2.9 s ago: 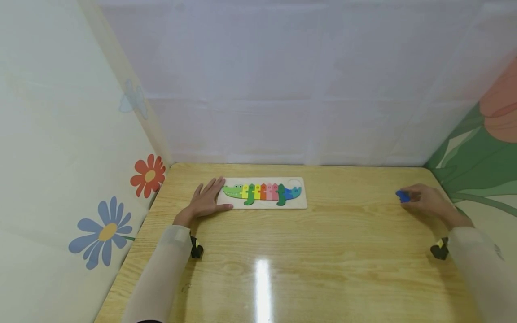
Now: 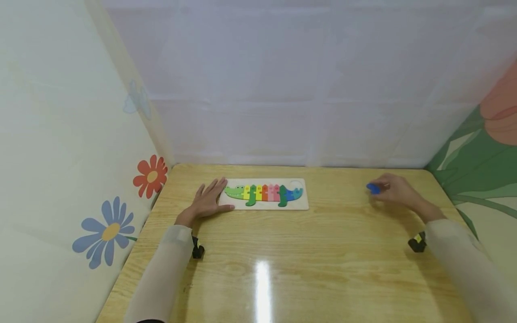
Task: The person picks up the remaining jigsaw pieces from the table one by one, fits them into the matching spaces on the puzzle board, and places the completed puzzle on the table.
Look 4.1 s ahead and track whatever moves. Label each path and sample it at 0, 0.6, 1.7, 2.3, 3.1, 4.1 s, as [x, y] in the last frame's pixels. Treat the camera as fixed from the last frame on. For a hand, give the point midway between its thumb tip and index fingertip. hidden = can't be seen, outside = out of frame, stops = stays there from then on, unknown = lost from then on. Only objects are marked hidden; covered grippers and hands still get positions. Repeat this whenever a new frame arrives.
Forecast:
dark blue jigsaw piece: [373, 188] [361, 186] [343, 183] [333, 181] [323, 181] [312, 184]
right hand: [363, 191] [351, 189] [333, 186] [324, 184] [313, 185] [302, 186]

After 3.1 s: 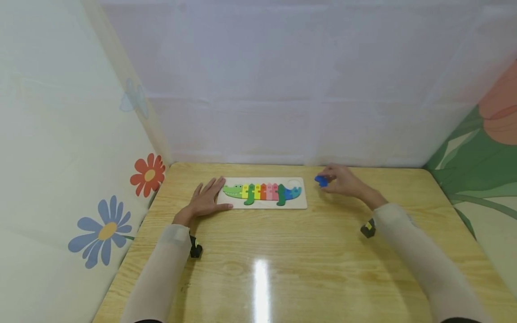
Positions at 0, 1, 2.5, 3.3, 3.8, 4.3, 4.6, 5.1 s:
dark blue jigsaw piece: [322, 180] [310, 183] [299, 184] [297, 184] stops
right hand: [311, 184] [300, 185] [290, 187] stops

